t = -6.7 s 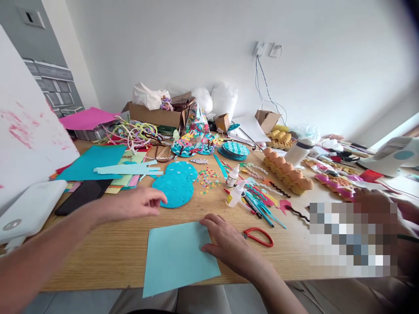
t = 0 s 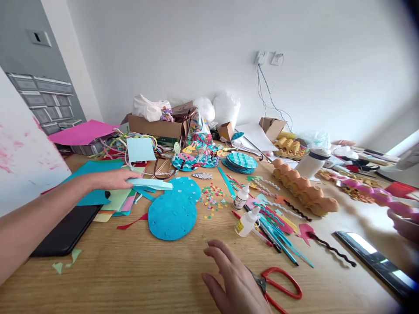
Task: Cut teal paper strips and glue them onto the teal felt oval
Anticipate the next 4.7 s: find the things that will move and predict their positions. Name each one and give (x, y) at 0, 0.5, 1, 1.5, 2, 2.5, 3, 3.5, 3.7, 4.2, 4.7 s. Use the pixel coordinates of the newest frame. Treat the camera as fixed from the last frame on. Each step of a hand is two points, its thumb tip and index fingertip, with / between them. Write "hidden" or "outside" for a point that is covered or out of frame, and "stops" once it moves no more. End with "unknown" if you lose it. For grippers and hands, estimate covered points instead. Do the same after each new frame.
large teal felt oval: (172, 216) (170, 216) (169, 216) (168, 233) (172, 240) (175, 245) (173, 250) stops
pair of light blue paper strips: (149, 183) (149, 184) (152, 181) (148, 180) (141, 177) (156, 184) (171, 217) (178, 240) (178, 235) (177, 230) (170, 238)
light blue paper strip: (152, 187) (151, 186) (150, 186) (148, 187) (136, 189) stops
left hand: (132, 185)/(142, 185) (128, 186)/(138, 186) (135, 182)/(147, 180) (134, 182)/(144, 177) (135, 178)/(142, 176) (149, 186)/(156, 185) (158, 219)/(169, 219) (167, 249)/(186, 236) (161, 244)/(175, 231) (158, 230)/(151, 237) (157, 216)/(157, 237)
right hand: (210, 275)/(201, 253) (183, 219)/(192, 205) (183, 217)/(193, 207) (190, 218)/(191, 213) (197, 224)/(194, 216) (200, 226)/(196, 221) (211, 228)/(207, 210) (199, 243)/(189, 231) (209, 241)/(196, 228) (209, 237)/(200, 235) (207, 252)/(194, 244)

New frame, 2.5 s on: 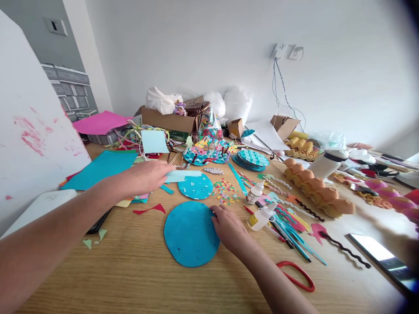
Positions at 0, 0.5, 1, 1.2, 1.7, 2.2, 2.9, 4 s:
pair of light blue paper strips: (174, 174) (189, 207) (196, 228) (196, 224) (195, 219) (188, 226) (181, 241) (154, 174)
left hand: (168, 176)/(173, 176) (177, 207)/(186, 208) (188, 235)/(204, 225) (181, 231)/(192, 220) (179, 217)/(171, 224) (179, 204)/(177, 224) (172, 244)/(186, 229) (157, 179)/(158, 174)
right hand: (214, 217)/(209, 213) (226, 220)/(222, 203) (217, 232)/(207, 220) (226, 231)/(213, 218) (225, 228)/(216, 225) (222, 242)/(209, 233) (211, 240)/(199, 226) (212, 257)/(206, 259)

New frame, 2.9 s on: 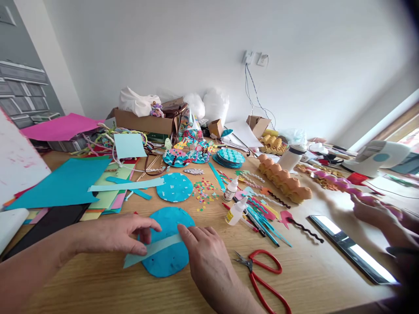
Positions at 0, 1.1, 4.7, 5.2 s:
pair of light blue paper strips: (157, 248) (131, 180) (108, 197) (108, 197)
bunch of teal paper strips: (130, 188) (130, 188) (138, 173) (182, 232)
left hand: (145, 253)/(162, 234) (134, 185)/(136, 179) (137, 179)/(137, 180) (163, 234)/(166, 238)
right hand: (188, 241)/(176, 229) (189, 259)/(183, 261) (196, 257)/(186, 251) (198, 243)/(193, 223)

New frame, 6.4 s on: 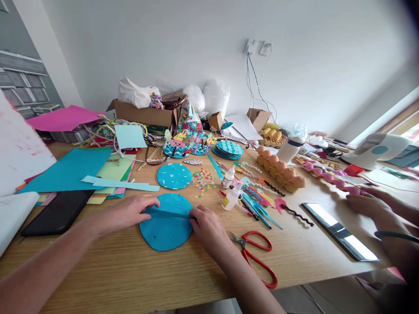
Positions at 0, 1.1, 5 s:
left hand: (148, 214)/(159, 210) (152, 213)/(156, 216) (217, 167)/(218, 165)

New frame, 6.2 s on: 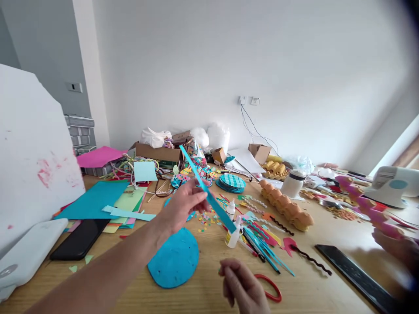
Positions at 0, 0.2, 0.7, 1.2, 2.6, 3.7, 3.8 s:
long teal paper strip: (208, 191) (190, 210) (170, 215) (154, 224) (164, 248) (162, 253) (159, 244)
left hand: (209, 193)/(210, 185) (193, 213)/(194, 205) (173, 218)/(176, 210) (157, 213)/(149, 225) (156, 277)/(161, 273) (168, 257)/(157, 276) (164, 250)/(154, 268)
right hand: (224, 266)/(219, 264) (237, 247)/(226, 246) (182, 244)/(180, 255) (178, 273)/(174, 292) (189, 233)/(177, 253) (194, 222)/(189, 231) (173, 250)/(172, 263)

